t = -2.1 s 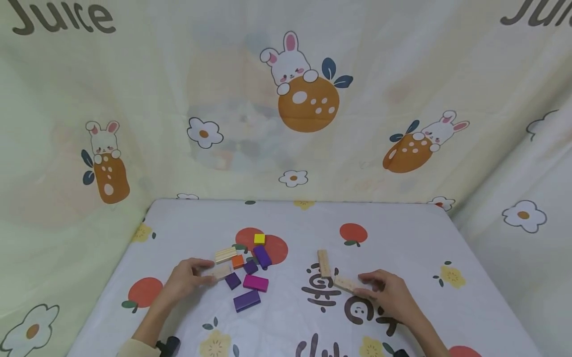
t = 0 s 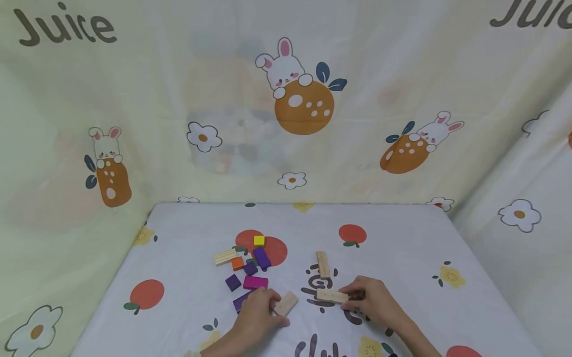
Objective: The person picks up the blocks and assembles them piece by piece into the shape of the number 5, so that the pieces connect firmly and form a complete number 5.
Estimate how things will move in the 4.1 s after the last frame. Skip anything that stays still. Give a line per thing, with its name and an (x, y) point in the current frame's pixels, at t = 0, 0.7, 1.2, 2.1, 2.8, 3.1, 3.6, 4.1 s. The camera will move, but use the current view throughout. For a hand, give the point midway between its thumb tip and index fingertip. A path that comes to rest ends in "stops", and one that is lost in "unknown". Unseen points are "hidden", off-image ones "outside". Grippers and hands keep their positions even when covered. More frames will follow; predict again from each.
plain wooden block: (286, 303) (288, 305) (290, 296) (292, 288) (292, 275) stops
plain wooden block: (333, 296) (334, 294) (331, 292) (312, 282) (312, 270) stops
plain wooden block: (324, 264) (324, 264) (324, 264) (324, 264) (324, 264) (324, 264) (324, 264) (313, 250)
left hand: (294, 305) (301, 302) (300, 292) (301, 284) (302, 272) (301, 272) (292, 267) (268, 253)
right hand: (347, 297) (349, 293) (347, 292) (330, 280) (329, 269) (329, 269) (334, 260) (331, 250)

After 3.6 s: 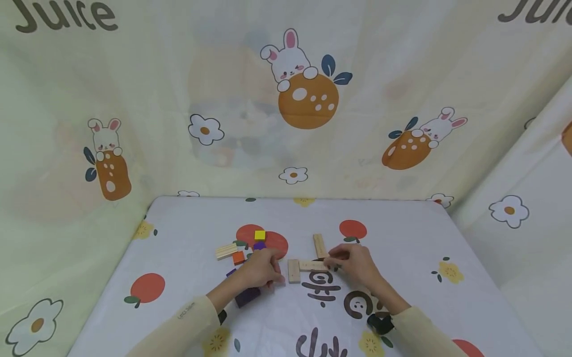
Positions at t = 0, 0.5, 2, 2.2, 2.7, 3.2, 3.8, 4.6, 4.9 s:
plain wooden block: (320, 246) (320, 245) (331, 242) (337, 243) (336, 290) (332, 292) (327, 292) (319, 294) (319, 295)
long purple block: (260, 247) (263, 252) (267, 252) (276, 263) (283, 304) (288, 302) (294, 297) stops
left hand: (294, 262) (270, 249) (279, 252) (286, 263) (293, 300) (298, 299) (303, 298) stops
right hand: (335, 256) (332, 246) (343, 242) (350, 245) (346, 287) (347, 286) (343, 288) (336, 286) (336, 286)

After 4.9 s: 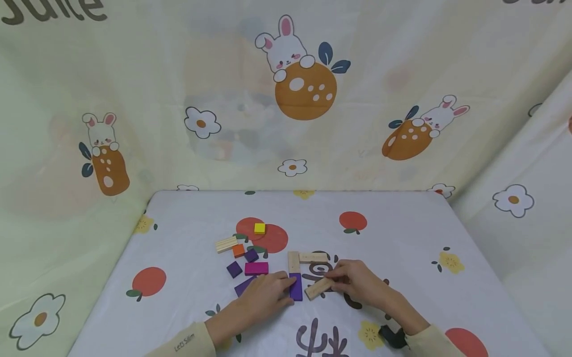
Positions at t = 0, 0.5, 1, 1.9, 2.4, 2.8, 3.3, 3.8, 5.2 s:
left hand: (306, 287) (305, 288) (305, 288) (307, 274) (306, 275) (306, 276) (306, 275) (306, 285) (305, 286)
right hand: (335, 278) (331, 276) (331, 277) (337, 257) (335, 257) (333, 257) (336, 257) (331, 279) (328, 262)

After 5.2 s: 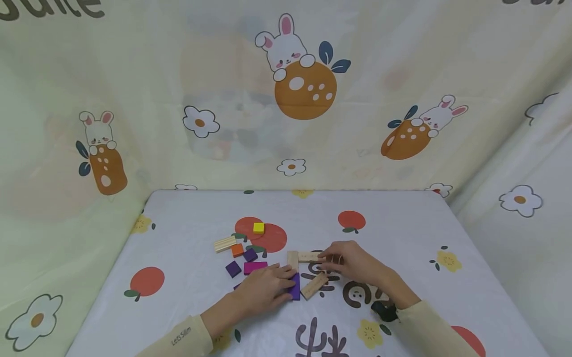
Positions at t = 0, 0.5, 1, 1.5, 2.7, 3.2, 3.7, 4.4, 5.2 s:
small yellow block: (258, 228) (258, 228) (258, 228) (258, 228) (318, 221) (339, 250) (333, 257) stops
right hand: (327, 261) (303, 230) (281, 224) (270, 228) (329, 223) (349, 250) (344, 257) (342, 257) (331, 277)

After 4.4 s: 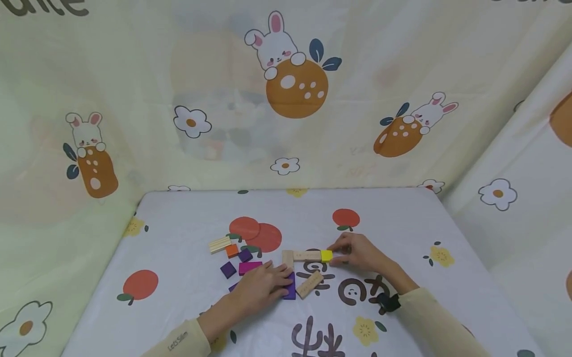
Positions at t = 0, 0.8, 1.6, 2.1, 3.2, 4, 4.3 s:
right hand: (337, 255) (326, 275) (328, 267) (322, 264) stops

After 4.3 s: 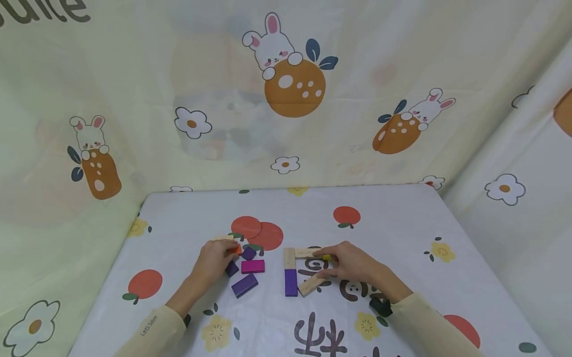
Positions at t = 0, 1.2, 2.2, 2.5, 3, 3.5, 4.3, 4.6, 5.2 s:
small orange block: (236, 249) (272, 279) (296, 317) (296, 317) (297, 318) (296, 318) (300, 311) (313, 286) (337, 272)
left hand: (250, 248) (284, 277) (307, 297) (301, 272) (305, 272) (309, 282) stops
right hand: (324, 264) (324, 264) (324, 263) (323, 263) (310, 315) (307, 319) (311, 310) (323, 288) (346, 274)

